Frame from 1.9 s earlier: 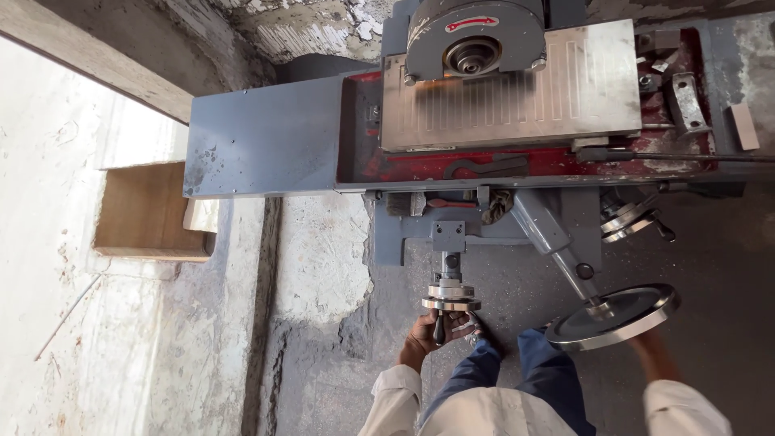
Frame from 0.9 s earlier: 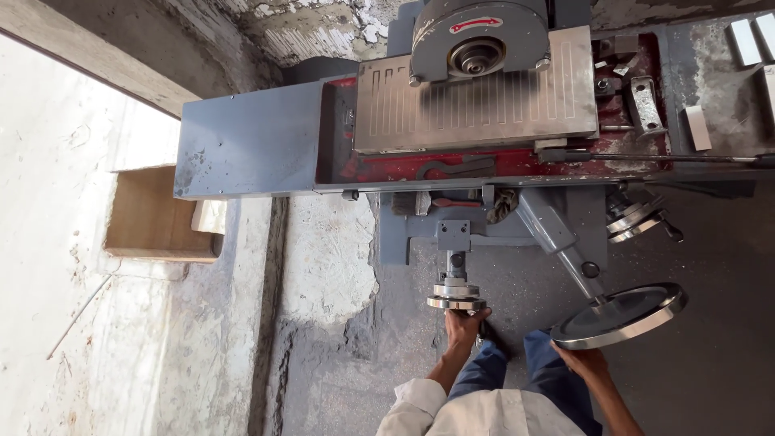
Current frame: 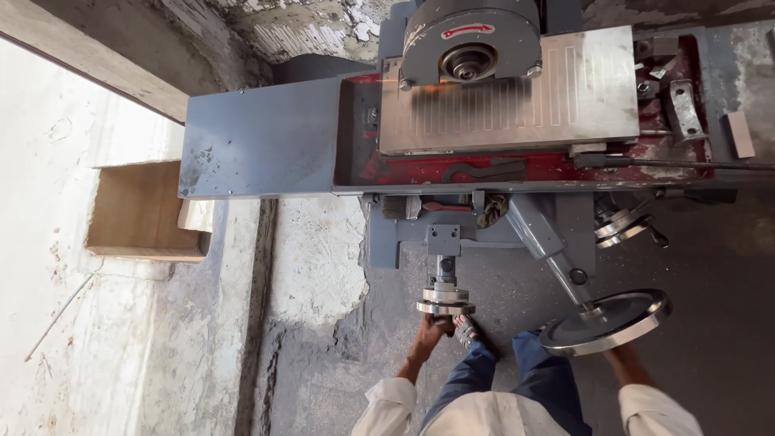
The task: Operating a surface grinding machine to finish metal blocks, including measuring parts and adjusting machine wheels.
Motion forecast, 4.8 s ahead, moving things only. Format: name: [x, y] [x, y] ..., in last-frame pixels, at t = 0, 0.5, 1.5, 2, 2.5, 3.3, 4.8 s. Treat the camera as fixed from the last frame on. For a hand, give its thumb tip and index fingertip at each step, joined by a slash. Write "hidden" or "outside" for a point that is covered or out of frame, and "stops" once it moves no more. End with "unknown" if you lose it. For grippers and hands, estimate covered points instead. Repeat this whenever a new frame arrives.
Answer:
large chrome-rimmed handwheel: [605, 322] [613, 314] [606, 317] [609, 312] [607, 313] [599, 304] [603, 308]
left hand: [457, 317]/[439, 298] [427, 290]/[445, 294] [425, 295]/[444, 301] [444, 294]/[465, 300] [456, 296]/[459, 297] [473, 310]/[463, 297] [418, 287]/[427, 293]
right hand: [588, 324]/[597, 321] [545, 345]/[549, 353] [606, 317]/[615, 316] [543, 342]/[561, 368] [617, 308]/[622, 300] [566, 346]/[578, 357] [583, 352]/[576, 355]

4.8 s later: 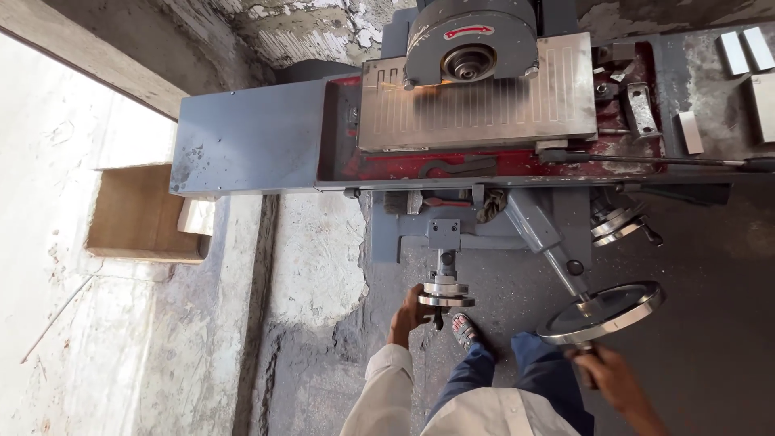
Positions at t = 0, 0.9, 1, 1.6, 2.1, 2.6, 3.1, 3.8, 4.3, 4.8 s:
left hand: [417, 289]/[426, 296] [429, 284]/[456, 290] [445, 284]/[462, 295] [474, 306]/[465, 294] [468, 302]/[460, 295] [431, 301]/[418, 289] [423, 282]/[425, 288] [444, 291]/[458, 293] [481, 296]/[480, 299] [429, 317]/[434, 311]
right hand: [581, 356]/[574, 359] [538, 340]/[543, 339] [544, 342]/[547, 351] [535, 342]/[547, 362] [637, 296]/[645, 303] [593, 313]/[600, 316] [545, 339]/[552, 348] [533, 342]/[536, 340] [615, 332]/[621, 345] [588, 342]/[597, 354]

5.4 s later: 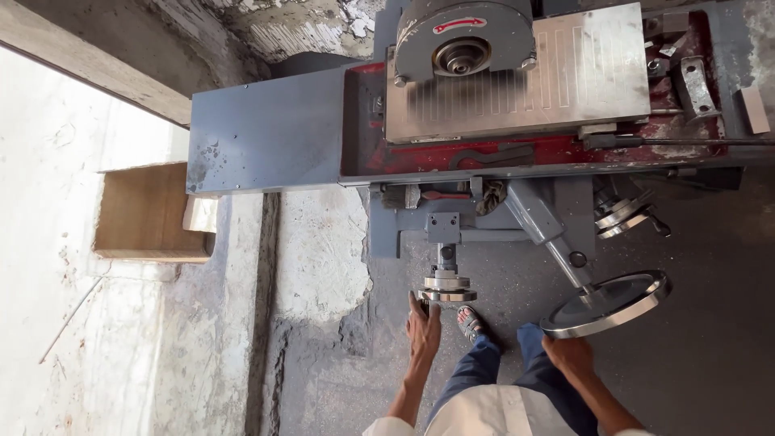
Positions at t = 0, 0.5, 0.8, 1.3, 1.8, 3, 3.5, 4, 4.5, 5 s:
left hand: [434, 302]/[411, 292] [485, 298]/[470, 296] [429, 298]/[417, 296] [436, 298]/[433, 299] [482, 304]/[443, 297] [443, 310]/[407, 289] [430, 299]/[423, 296] [484, 302]/[443, 287] [476, 287]/[468, 298] [424, 292]/[463, 301]
right hand: [546, 335]/[560, 347] [541, 342]/[551, 358] [568, 344]/[583, 359] [545, 347]/[555, 351] [567, 351]/[580, 360] [642, 305]/[645, 302] [534, 344]/[546, 361] [544, 335]/[551, 338] [615, 333]/[629, 343] [596, 329]/[613, 347]

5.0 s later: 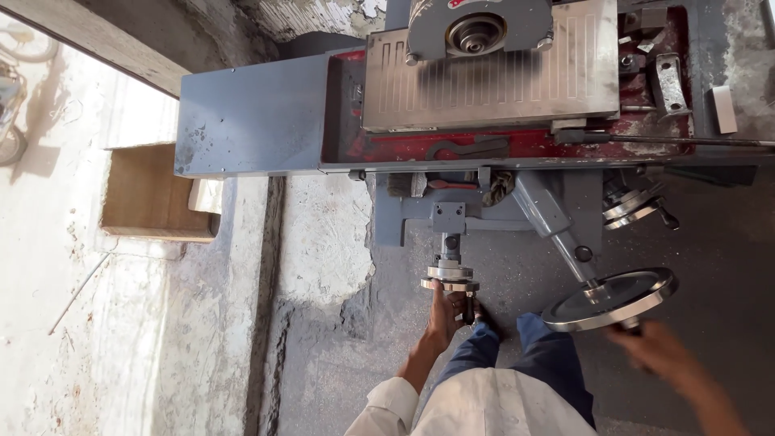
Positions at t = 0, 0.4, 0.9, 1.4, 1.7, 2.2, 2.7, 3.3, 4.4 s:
large chrome-rimmed handwheel: [610, 299] [630, 316] [628, 309] [614, 307] [618, 307] [616, 308] [622, 306] [613, 311] [604, 303]
small chrome handwheel: [449, 283] [463, 293] [462, 284] [453, 287] [456, 286] [454, 287] [459, 283] [453, 291] [448, 283]
left hand: [434, 281]/[473, 292] [436, 284]/[444, 299] [462, 309]/[433, 283] [493, 290]/[465, 285] [476, 289]/[478, 291] [451, 286]/[484, 297] [420, 275]/[442, 287] [438, 295]/[439, 292] [482, 280]/[470, 287]
right hand: [607, 329]/[623, 349] [564, 342]/[574, 342] [615, 343]/[621, 345] [657, 320]/[660, 330] [560, 334]/[565, 327] [664, 314]/[665, 324] [568, 345]/[577, 355] [554, 337]/[563, 345] [620, 301]/[628, 286]

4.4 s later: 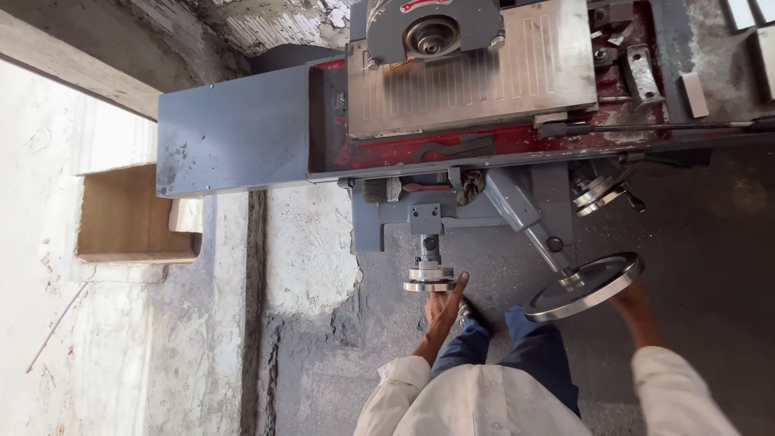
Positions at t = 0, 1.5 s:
large chrome-rimmed handwheel: [584, 287] [597, 295]
left hand: [463, 277]/[453, 284] [448, 308]/[407, 288]
right hand: [598, 284]/[605, 269] [563, 309]/[569, 303]

